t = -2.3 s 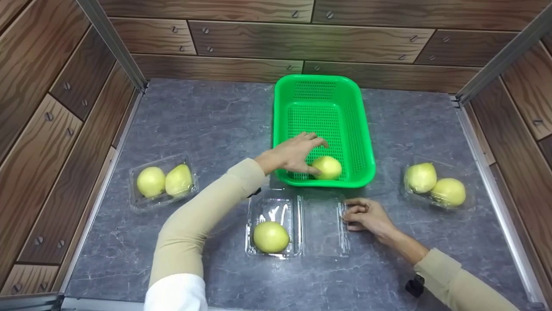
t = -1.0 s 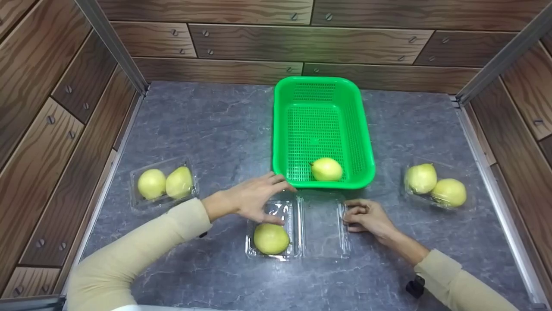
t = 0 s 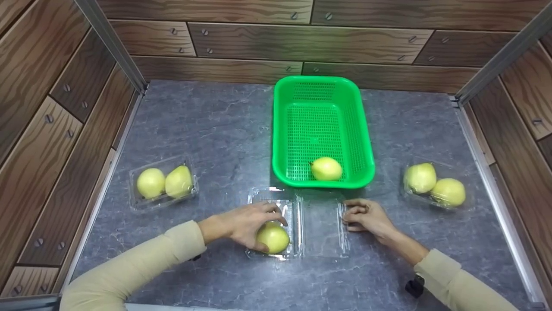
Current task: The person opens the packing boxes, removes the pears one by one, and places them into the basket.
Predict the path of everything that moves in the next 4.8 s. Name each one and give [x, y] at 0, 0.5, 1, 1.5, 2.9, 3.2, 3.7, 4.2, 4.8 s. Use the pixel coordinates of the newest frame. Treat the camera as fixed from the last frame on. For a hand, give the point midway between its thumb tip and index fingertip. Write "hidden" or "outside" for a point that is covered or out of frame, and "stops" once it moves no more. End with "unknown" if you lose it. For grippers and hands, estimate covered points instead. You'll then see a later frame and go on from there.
yellow pear: [273, 238] [273, 239] [274, 239] [275, 234] [303, 186] [306, 173] [307, 166] stops
left hand: [285, 240] [284, 245] [285, 245] [285, 241] [312, 195] [315, 183] [317, 176] stops

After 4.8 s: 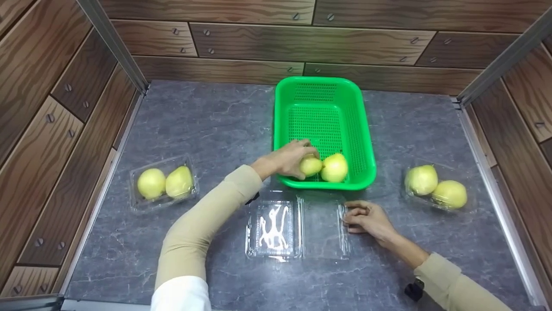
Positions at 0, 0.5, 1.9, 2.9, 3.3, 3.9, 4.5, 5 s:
open clear plastic clamshell box: [299, 225] [299, 226] [295, 227] [284, 233] [280, 235] [273, 240] [264, 241] [255, 237]
left hand: [319, 174] [320, 176] [290, 187] [279, 208] [276, 206] [266, 210] [252, 212] [241, 210]
right hand: [351, 214] [351, 213] [348, 213] [336, 217] [333, 218] [328, 221] [323, 228] [316, 229]

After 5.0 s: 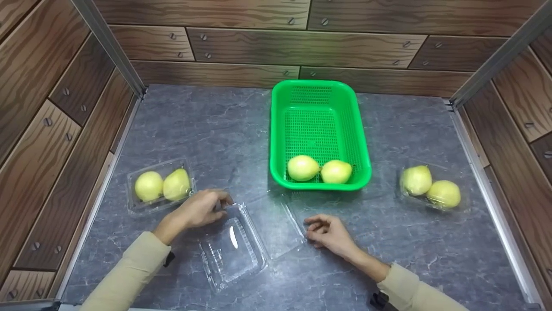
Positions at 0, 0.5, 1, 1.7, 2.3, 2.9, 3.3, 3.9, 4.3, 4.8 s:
open clear plastic clamshell box: [253, 238] [245, 233] [242, 227] [240, 216] [235, 213] [235, 205] [240, 197] [242, 190] [241, 184] [241, 180]
left hand: [238, 212] [228, 210] [221, 207] [215, 203] [211, 203] [211, 201] [218, 200] [242, 212] [251, 218] [252, 222]
right hand: [313, 230] [304, 225] [298, 214] [282, 229] [260, 249] [257, 251] [266, 244] [271, 232] [273, 224] [273, 220]

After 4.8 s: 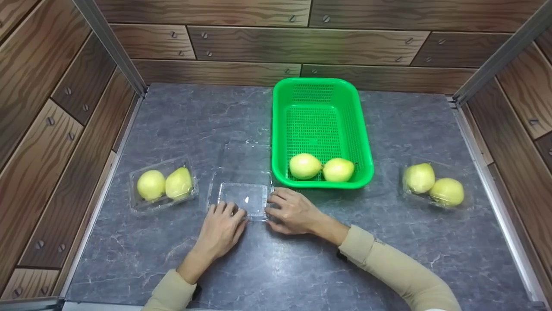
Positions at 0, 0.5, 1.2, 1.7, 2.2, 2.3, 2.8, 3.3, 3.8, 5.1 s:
open clear plastic clamshell box: [243, 179] [243, 178] [241, 171] [239, 167] [239, 159] [239, 157] [242, 147] [245, 137] [245, 128] [244, 115]
left hand: [254, 220] [254, 218] [249, 210] [248, 204] [250, 197] [250, 195] [251, 181] [255, 170] [254, 158] [252, 142]
right hand: [275, 218] [275, 218] [296, 204] [319, 192] [330, 188] stops

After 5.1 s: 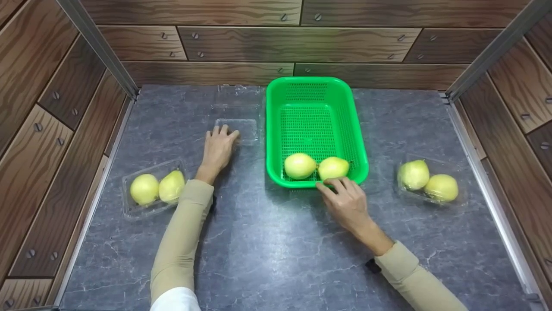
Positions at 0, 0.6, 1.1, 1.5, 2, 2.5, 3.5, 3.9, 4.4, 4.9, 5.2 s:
left hand: [246, 142] [254, 146] [266, 162] [286, 182] [296, 189] stops
right hand: [327, 188] [326, 188] [326, 187] [327, 188] [327, 191] [351, 190] [416, 192] [422, 191] [421, 192] [420, 193] [417, 194]

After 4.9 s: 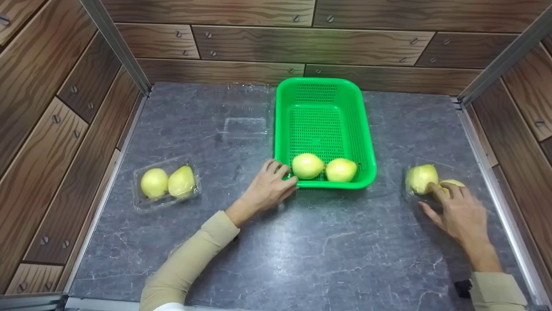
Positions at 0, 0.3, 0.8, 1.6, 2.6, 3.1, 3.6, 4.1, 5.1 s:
closed clear box with two pears: [438, 187] [434, 188] [422, 192] [406, 197] [389, 207] [377, 211] [367, 212] [355, 213] [334, 217]
right hand: [428, 197] [425, 199] [412, 204] [395, 210] [379, 222] [369, 227] [358, 230] [346, 231] [322, 234]

